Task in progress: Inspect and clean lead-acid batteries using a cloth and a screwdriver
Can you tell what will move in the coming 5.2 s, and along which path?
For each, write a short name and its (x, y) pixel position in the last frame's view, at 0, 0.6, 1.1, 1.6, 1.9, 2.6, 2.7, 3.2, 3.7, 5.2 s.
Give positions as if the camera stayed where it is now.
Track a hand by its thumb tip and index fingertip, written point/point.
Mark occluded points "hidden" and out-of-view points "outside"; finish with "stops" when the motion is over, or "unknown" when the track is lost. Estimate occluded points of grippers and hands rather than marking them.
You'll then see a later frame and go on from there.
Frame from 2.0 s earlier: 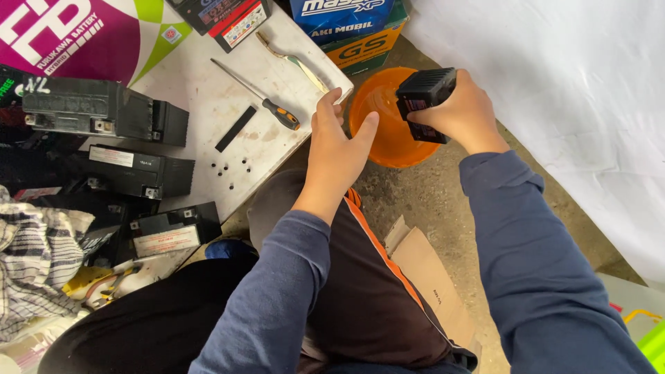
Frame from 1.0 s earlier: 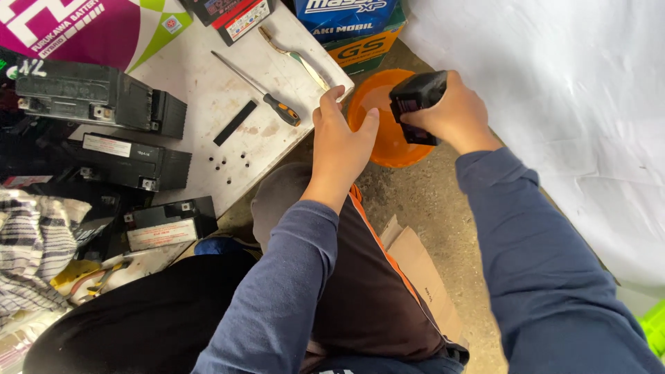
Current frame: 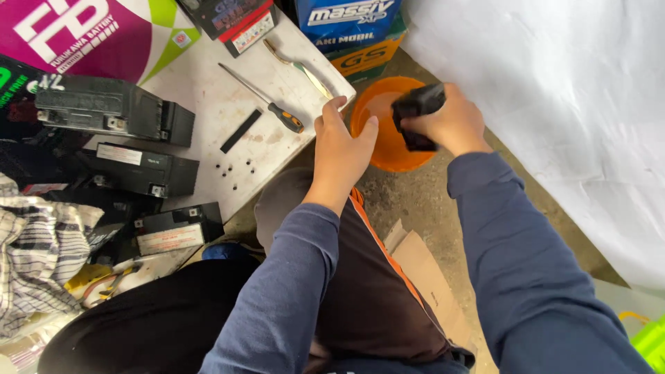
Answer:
small black GS lead-acid battery: (420, 115) (420, 112) (420, 120) (451, 107) (440, 122) (417, 138) (427, 122) (436, 110) (438, 109) (466, 107)
left hand: (371, 116)/(342, 99) (373, 116)/(344, 99) (375, 116)/(347, 100) (373, 118)/(346, 100) (375, 116)/(348, 98) (372, 115)/(345, 99) (372, 114)/(346, 97) (374, 128)/(351, 96) (374, 144)/(363, 92) (475, 157)/(442, 62)
right hand: (399, 121)/(437, 96) (399, 115)/(438, 92) (403, 128)/(433, 102) (439, 92)/(477, 71) (435, 104)/(475, 94) (399, 134)/(441, 110) (405, 118)/(455, 92) (423, 110)/(451, 82) (424, 109)/(447, 87) (652, 43)/(601, 5)

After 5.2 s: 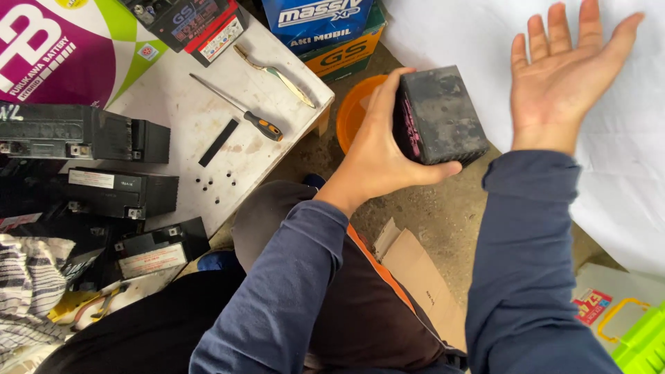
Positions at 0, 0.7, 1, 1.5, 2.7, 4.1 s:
small black GS lead-acid battery: (439, 116) (439, 119) (434, 120) (403, 110) (431, 111) (422, 112)
left hand: (452, 170)/(410, 69) (450, 169)/(410, 71) (443, 160)/(408, 71) (386, 98)/(373, 68) (447, 133)/(397, 52) (422, 132)/(399, 80)
right hand: (638, 34)/outside (571, 35)/(523, 10) (544, 72)/(446, 21) (518, 113)/(441, 53) (650, 80)/outside (420, 144)/(449, 77)

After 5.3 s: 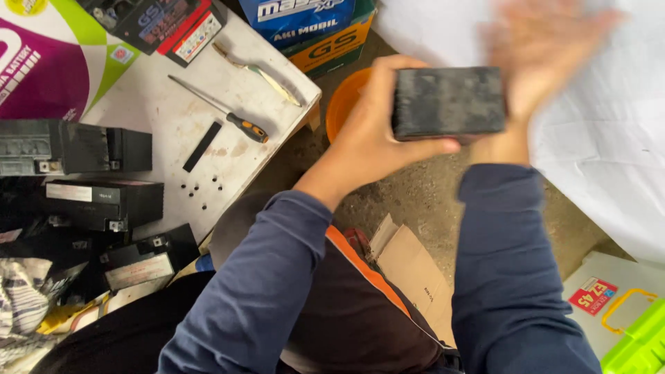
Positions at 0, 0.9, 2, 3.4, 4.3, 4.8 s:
small black GS lead-acid battery: (449, 103) (450, 104) (436, 107) stops
left hand: (452, 153)/(421, 65) (455, 153)/(425, 66) (441, 154)/(409, 67) (437, 156)/(408, 73) (439, 158)/(407, 75) (443, 155)/(411, 72)
right hand: (606, 36)/outside (642, 24)/outside (660, 42)/outside (618, 31)/outside (629, 39)/outside (626, 16)/outside

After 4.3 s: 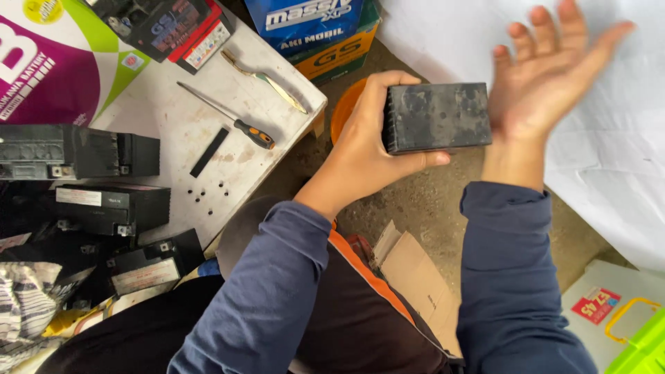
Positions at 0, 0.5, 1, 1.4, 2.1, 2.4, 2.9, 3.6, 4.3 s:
small black GS lead-acid battery: (437, 117) (440, 116) (439, 112) (432, 115) (464, 125) (482, 109) (486, 99) (496, 110) (472, 46)
left hand: (441, 163)/(410, 83) (445, 161)/(414, 80) (446, 155)/(411, 78) (439, 160)/(406, 80) (459, 177)/(433, 80) (468, 166)/(447, 48) (477, 90)/outside (471, 59)/(478, 30) outside
right hand: (625, 51)/(561, 4) (623, 29)/outside (616, 33)/outside (560, 95)/(459, 58) (578, 114)/(519, 74) (629, 93)/(555, 50) outside/(571, 31) (653, 89)/(570, 43) outside

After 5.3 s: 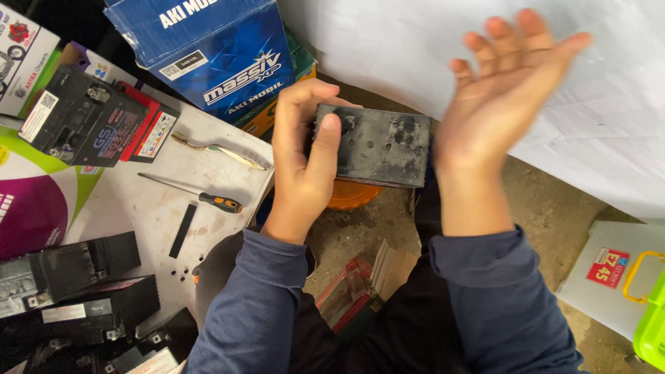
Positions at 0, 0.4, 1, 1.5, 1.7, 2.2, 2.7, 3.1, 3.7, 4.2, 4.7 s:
small black GS lead-acid battery: (372, 145) (370, 149) (356, 137) (371, 147) (380, 150) (374, 151) (376, 152) (378, 150) (358, 137) (379, 135) (386, 147)
left hand: (336, 124)/(332, 92) (335, 124)/(331, 93) (316, 117)/(308, 82) (334, 126)/(330, 95) (345, 131)/(340, 101) (337, 129)/(330, 100) (341, 129)/(333, 100) (342, 132)/(336, 104) (317, 120)/(309, 90) (276, 107)/(315, 52) (190, 54)/(261, 13)
right hand: (580, 62)/(515, 15) (563, 65)/(495, 25) (661, 77)/(597, 25) (640, 77)/(573, 35) (555, 66)/(480, 43) (574, 66)/(497, 34) (580, 64)/(504, 32) (543, 67)/(473, 43) (514, 92)/(395, 75) (409, 117)/(426, 71) (412, 137)/(450, 93)

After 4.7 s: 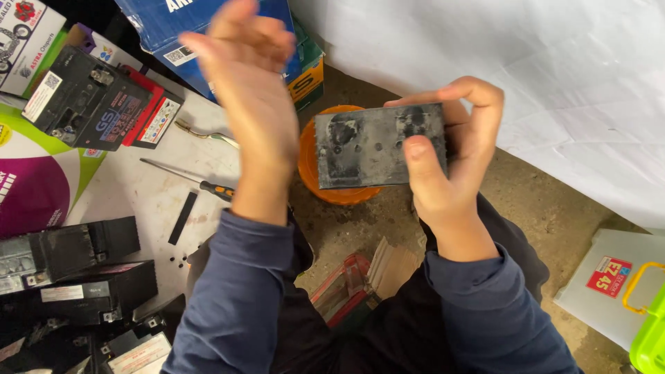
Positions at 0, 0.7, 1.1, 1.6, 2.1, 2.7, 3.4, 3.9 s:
small black GS lead-acid battery: (380, 146) (380, 145) (387, 140) (381, 140) (391, 134) (411, 140) (383, 139) (394, 132)
left hand: (183, 50)/(256, 9) (232, 38)/outside (162, 46)/(238, 26) (207, 49)/outside (188, 22)/outside (96, 38)/outside (183, 34)/outside (162, 43)/outside
right hand: (407, 136)/(445, 93) (408, 133)/(447, 98) (418, 127)/(459, 91) (415, 126)/(457, 92) (425, 124)/(471, 79) (448, 134)/(497, 85) (417, 129)/(458, 92) (428, 120)/(472, 87)

